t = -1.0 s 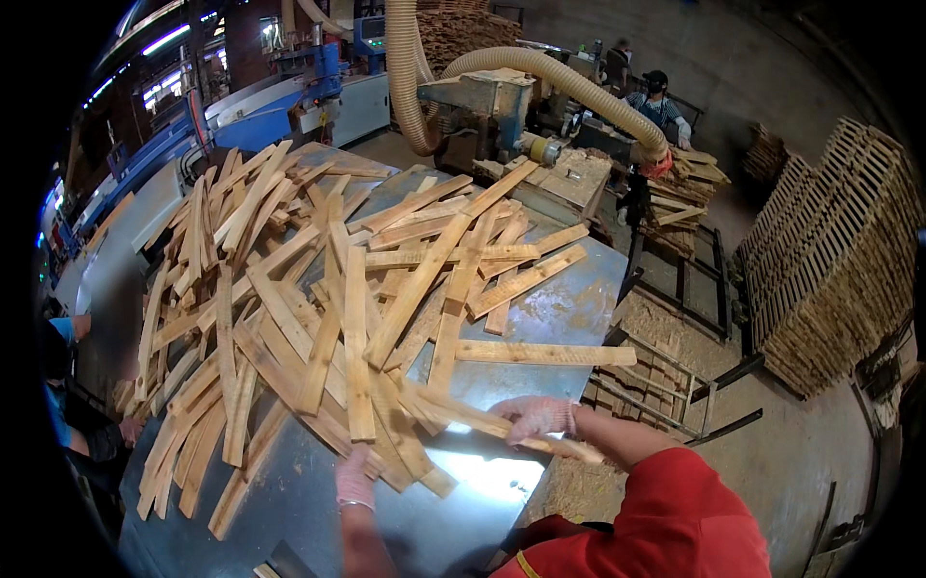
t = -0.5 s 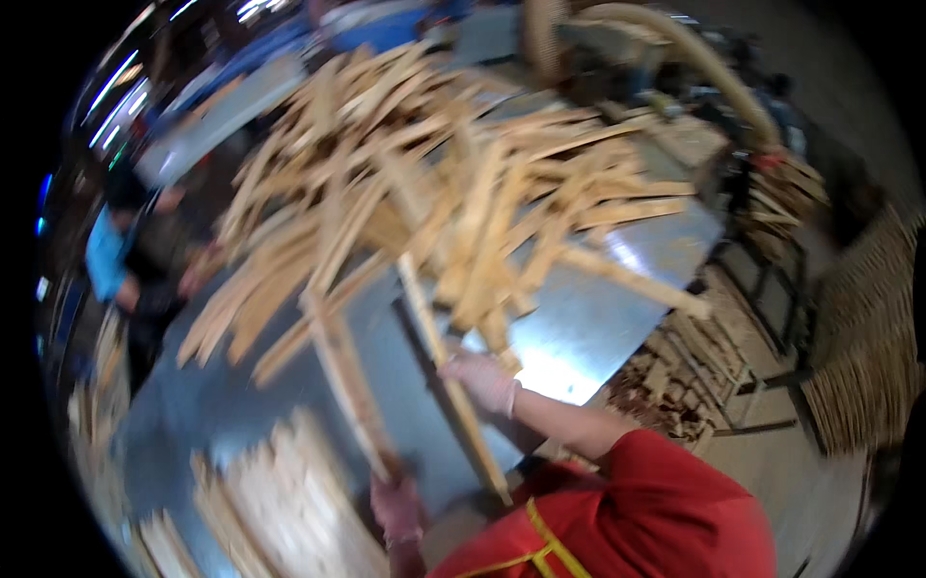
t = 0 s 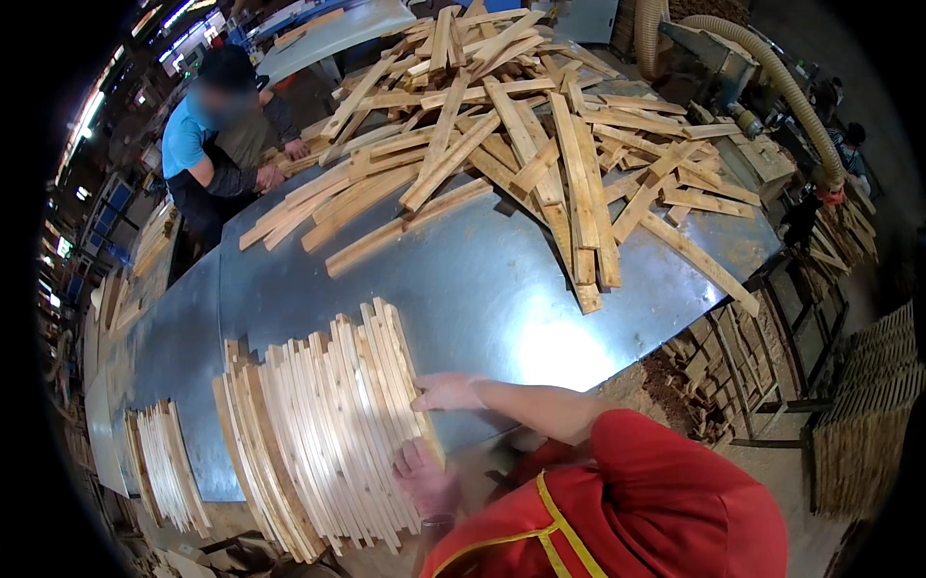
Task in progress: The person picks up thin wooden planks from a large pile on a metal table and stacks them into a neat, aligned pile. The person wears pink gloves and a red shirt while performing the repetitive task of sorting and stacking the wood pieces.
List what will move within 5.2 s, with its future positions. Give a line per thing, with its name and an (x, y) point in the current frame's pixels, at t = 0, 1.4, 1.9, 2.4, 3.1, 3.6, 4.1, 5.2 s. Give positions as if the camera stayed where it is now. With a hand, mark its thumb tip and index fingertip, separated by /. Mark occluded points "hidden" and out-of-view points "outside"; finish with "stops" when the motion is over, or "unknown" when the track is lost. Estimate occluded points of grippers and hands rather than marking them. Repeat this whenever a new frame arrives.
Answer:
thin brownish wooden plank: (394, 384) (399, 366) (399, 366) (399, 366) hidden hidden hidden hidden
bunch of yellowish wooden planks: hidden (495, 264) (423, 367) stops
knotty pale wooden plank: hidden hidden hidden (600, 220) (577, 148) (586, 283) (507, 364) (453, 369)
thin pale wooden plank: hidden hidden hidden (526, 184) (524, 199) (530, 318) (482, 372) (446, 376)
long tan wooden plank: hidden hidden hidden hidden hidden hidden (521, 308) (560, 343)
left hand: (451, 461)/(418, 442) (514, 337)/(509, 322) (474, 460)/(439, 445) (478, 378)/(449, 352) (490, 256)/(467, 235) (479, 432)/(486, 423) (509, 487)/(519, 476) (469, 429)/(441, 412)
right hand: (419, 403)/(419, 390) (522, 308)/(523, 291) (449, 422)/(449, 404) (582, 231)/(595, 207) (573, 148)/(578, 131) (582, 271)/(572, 267) (488, 341)/(488, 341) (558, 342)/(542, 338)

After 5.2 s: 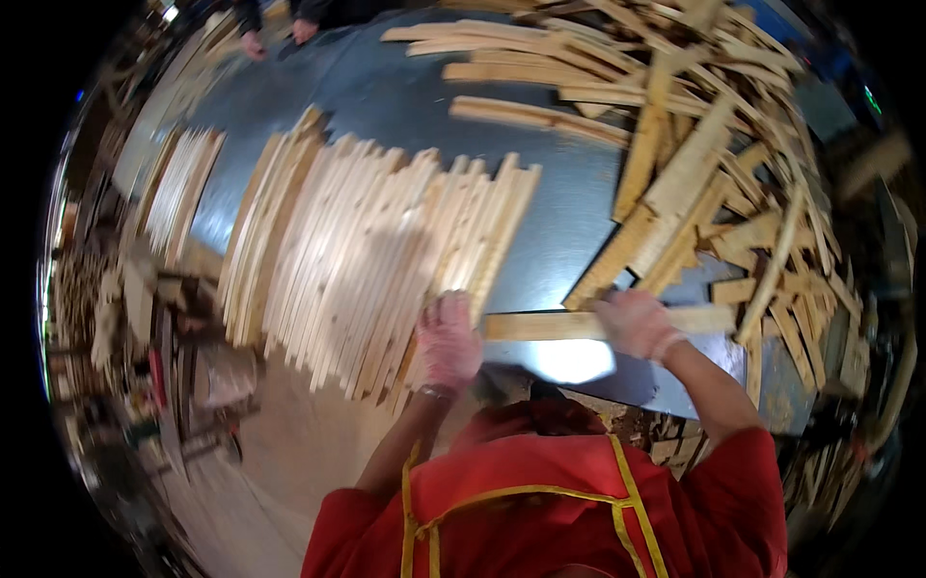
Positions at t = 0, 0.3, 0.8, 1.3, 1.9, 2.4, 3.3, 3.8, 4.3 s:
long tan wooden plank: (608, 324) (651, 281) (517, 271) (517, 271) (559, 270) (499, 266) (499, 230) (499, 230) hidden
dark yellow wooden plank: hidden hidden (459, 288) (449, 273) (526, 264) (370, 247) (274, 250) (245, 235) (194, 201)
left hand: (473, 328)/(463, 295) (454, 337)/(438, 306) (412, 397)/(423, 396) (432, 356)/(427, 328) (531, 338)/(509, 302) (363, 347)/(353, 299) (284, 308)/(258, 282) (257, 287)/(235, 267) (295, 256)/(274, 220)
right hand: (609, 322)/(598, 307) (644, 295)/(640, 276) (518, 278)/(536, 260) (460, 354)/(445, 359) (515, 368)/(512, 362) (452, 376)/(474, 360) (464, 289)/(491, 268) (383, 250)/(410, 263) (292, 239)/(317, 231)

